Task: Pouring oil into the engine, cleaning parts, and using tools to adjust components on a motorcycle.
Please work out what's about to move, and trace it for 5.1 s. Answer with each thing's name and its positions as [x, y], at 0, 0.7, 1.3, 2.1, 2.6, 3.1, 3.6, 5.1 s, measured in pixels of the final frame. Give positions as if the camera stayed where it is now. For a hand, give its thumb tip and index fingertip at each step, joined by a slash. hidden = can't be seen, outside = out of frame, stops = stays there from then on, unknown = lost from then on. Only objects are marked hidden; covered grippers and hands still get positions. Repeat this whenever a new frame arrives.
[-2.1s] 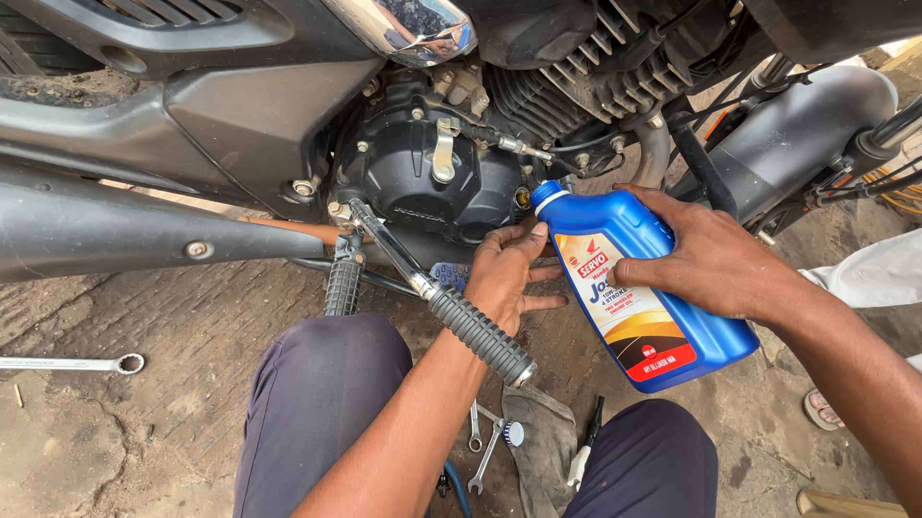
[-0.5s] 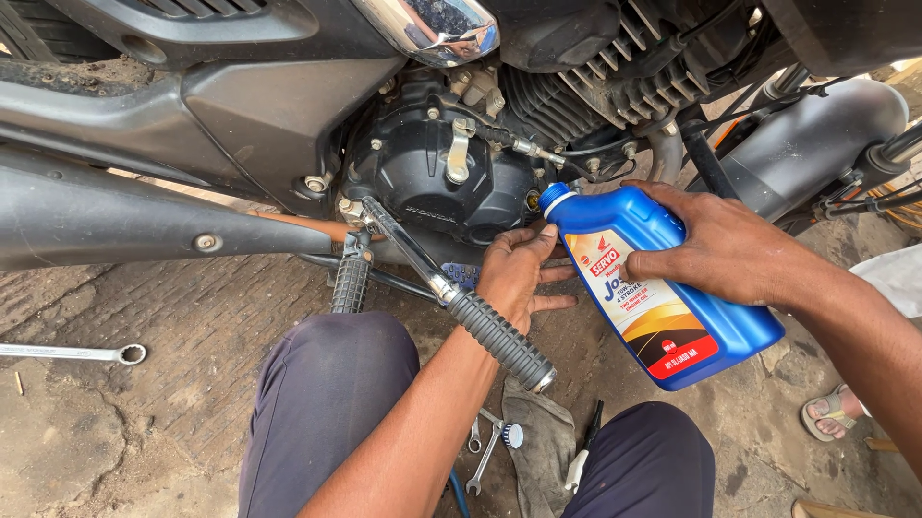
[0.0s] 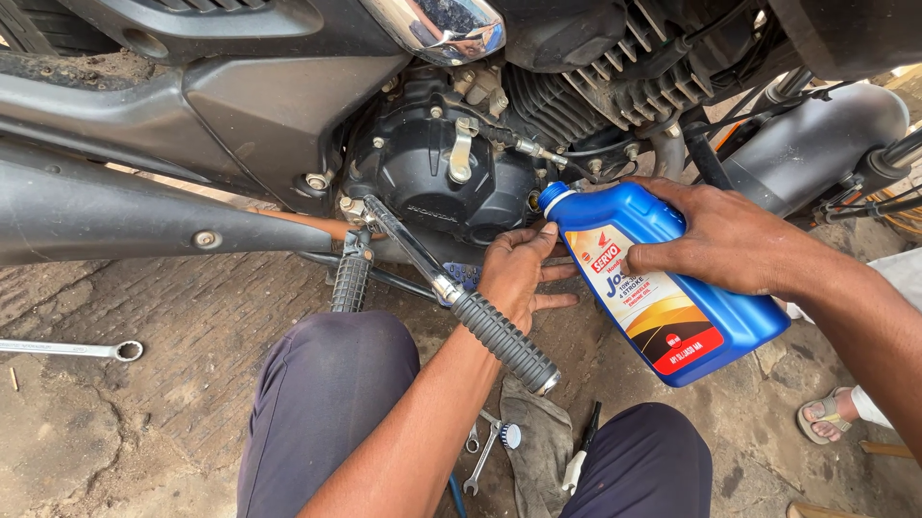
blue engine oil bottle: [664, 283] [672, 265] [678, 237] [676, 204] [696, 192] [713, 179] [747, 178] [719, 156]
left hand: [551, 226]/[545, 234] [551, 221]/[560, 233] [557, 218]/[564, 227] [629, 205]/[652, 213] [650, 197]/[670, 202] [651, 191]/[669, 193] [601, 265]/[581, 247] [616, 484]/[605, 447]
right hand: [624, 264]/[626, 194] [627, 244]/[634, 173] [633, 212]/[638, 172] [617, 163]/[623, 182] [858, 80]/[786, 48] [680, 256]/[898, 101] [692, 243]/[916, 118] [667, 249]/[822, 79]

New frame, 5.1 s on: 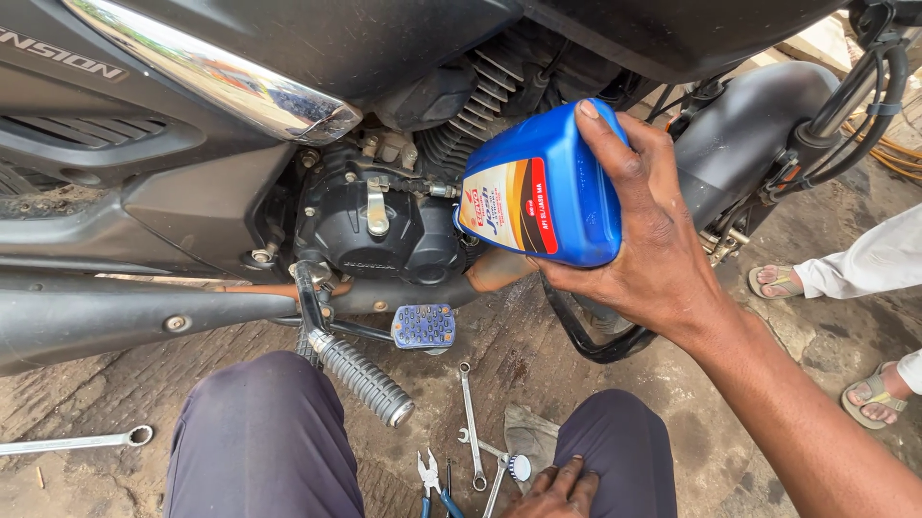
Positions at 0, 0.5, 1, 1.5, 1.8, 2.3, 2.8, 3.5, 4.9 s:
blue engine oil bottle: [542, 189] [542, 182] [543, 184] [541, 179] [539, 176] [538, 173] [537, 174] [534, 173] [531, 168]
left hand: [600, 510]/[590, 472] [582, 504]/[583, 468] [582, 502]/[583, 467] [581, 501]/[583, 468] [581, 505]/[583, 469] [587, 503]/[584, 468] [578, 484]/[581, 468] stops
right hand: [538, 274]/[583, 115] [538, 269]/[579, 107] [540, 273]/[577, 113] [538, 272]/[573, 105] [535, 268]/[572, 99] [534, 269]/[564, 96] [532, 270]/[563, 95] [532, 271]/[560, 97] [532, 268]/[538, 102]

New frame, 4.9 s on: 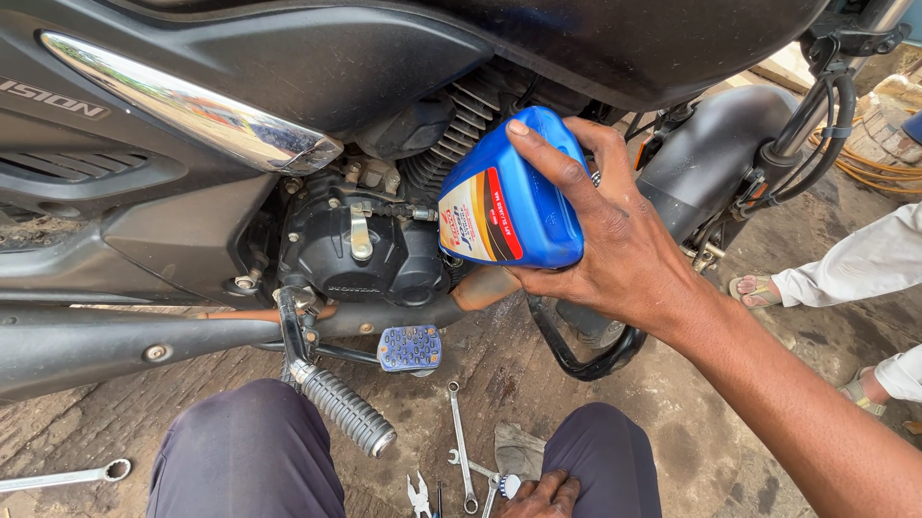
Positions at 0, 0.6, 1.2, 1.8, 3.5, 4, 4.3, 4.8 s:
blue engine oil bottle: [511, 194] [510, 187] [510, 196] [509, 198] [473, 378] [472, 432] [485, 436] [553, 508]
white and blue bottle cap: [509, 485] [509, 485] [509, 485] [509, 485] [509, 485] [544, 497] [570, 505] outside
left hand: [572, 505]/[573, 481] [572, 502]/[571, 482] [574, 508]/[573, 484] [575, 511]/[575, 484] [508, 398]/[444, 336] [500, 463]/[447, 390] [514, 465]/[464, 390] outside/[554, 463]
right hand: [516, 289]/[515, 135] [515, 280]/[514, 120] [513, 284]/[516, 137] [512, 281]/[515, 138] outside unknown

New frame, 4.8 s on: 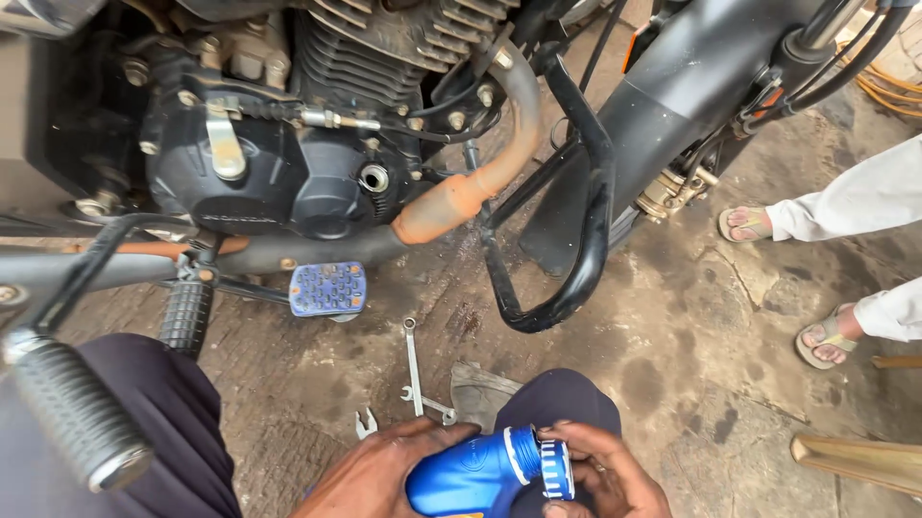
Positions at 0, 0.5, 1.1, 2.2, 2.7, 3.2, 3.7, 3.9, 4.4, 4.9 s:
blue engine oil bottle: [454, 479] outside [432, 430] [511, 360] stops
white and blue bottle cap: [556, 469] [592, 514] [566, 417] hidden hidden hidden hidden hidden hidden hidden
grey cloth rag: [480, 394] [480, 394] hidden hidden [323, 229] [365, 214] [345, 200] [338, 214] [358, 267] [365, 262]
left hand: [462, 515]/[468, 424] outside/[520, 502] [476, 460]/[516, 396] [373, 422]/[370, 364] [155, 396]/[139, 332] [132, 404]/[110, 364] [155, 395]/[134, 351] [153, 389]/[138, 348] [158, 377]/[140, 352] [159, 375]/[144, 358]
right hand: [561, 488]/[582, 435] outside/[599, 494] [579, 411]/[568, 442] unknown

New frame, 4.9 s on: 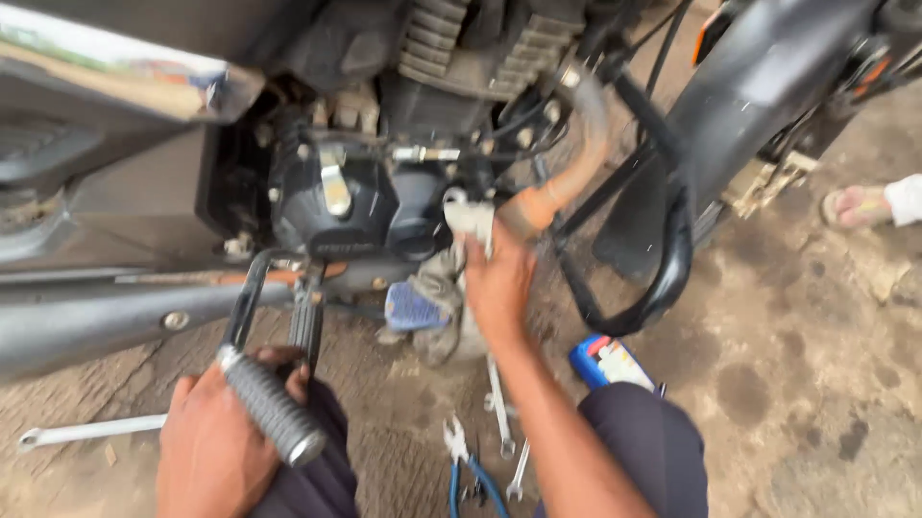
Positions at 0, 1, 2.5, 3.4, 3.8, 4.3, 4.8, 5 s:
grey cloth rag: [454, 281] [482, 219] [453, 276] [447, 271] [454, 269] [460, 265] [458, 266] [440, 248]
left hand: [305, 382]/[292, 370] [305, 386]/[292, 368] [292, 404]/[283, 377] [296, 395]/[291, 366] [294, 400]/[272, 373] [296, 401]/[278, 374] [289, 402]/[286, 363] [293, 397]/[287, 363]
right hand: [464, 242]/[469, 227] [442, 198]/[450, 225] [473, 264]/[470, 247] [458, 232]/[460, 224] [479, 217]/[483, 210] [476, 221]/[483, 215] [447, 185]/[482, 177] [442, 212]/[458, 188]

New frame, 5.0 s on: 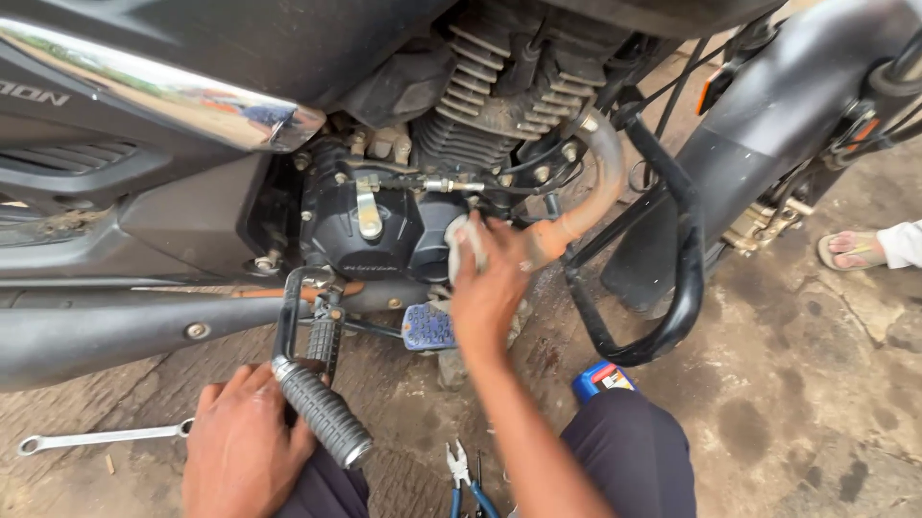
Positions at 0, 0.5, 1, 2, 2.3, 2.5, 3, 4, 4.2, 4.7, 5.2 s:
grey cloth rag: [461, 266] [451, 328] [446, 371] [458, 365] [416, 336] [475, 386] [454, 340] [458, 323] [451, 336] [440, 321] [435, 320]
black oil dipstick: [480, 492] [480, 492] [473, 446] [455, 326] [472, 407] [487, 308] [452, 293] [490, 371] [490, 363] [476, 355] [463, 373]
left hand: [312, 405]/[307, 371] [414, 349]/[424, 339] [383, 331]/[439, 322] [433, 316]/[458, 316] [398, 290]/[424, 281] [460, 341]/[479, 338] [448, 303]/[465, 288] [462, 324]/[483, 299] [441, 311]/[459, 300] [426, 285]/[447, 300] [434, 319]/[451, 300]
right hand: [465, 232]/[482, 210] [460, 265]/[459, 261] [492, 493]/[494, 487] [462, 368]/[473, 340] [479, 438]/[495, 407] [507, 377]/[517, 348] [468, 335]/[479, 313] [485, 375]/[501, 314] [506, 374]/[498, 356] [474, 372]/[490, 359] [465, 390]/[487, 368]

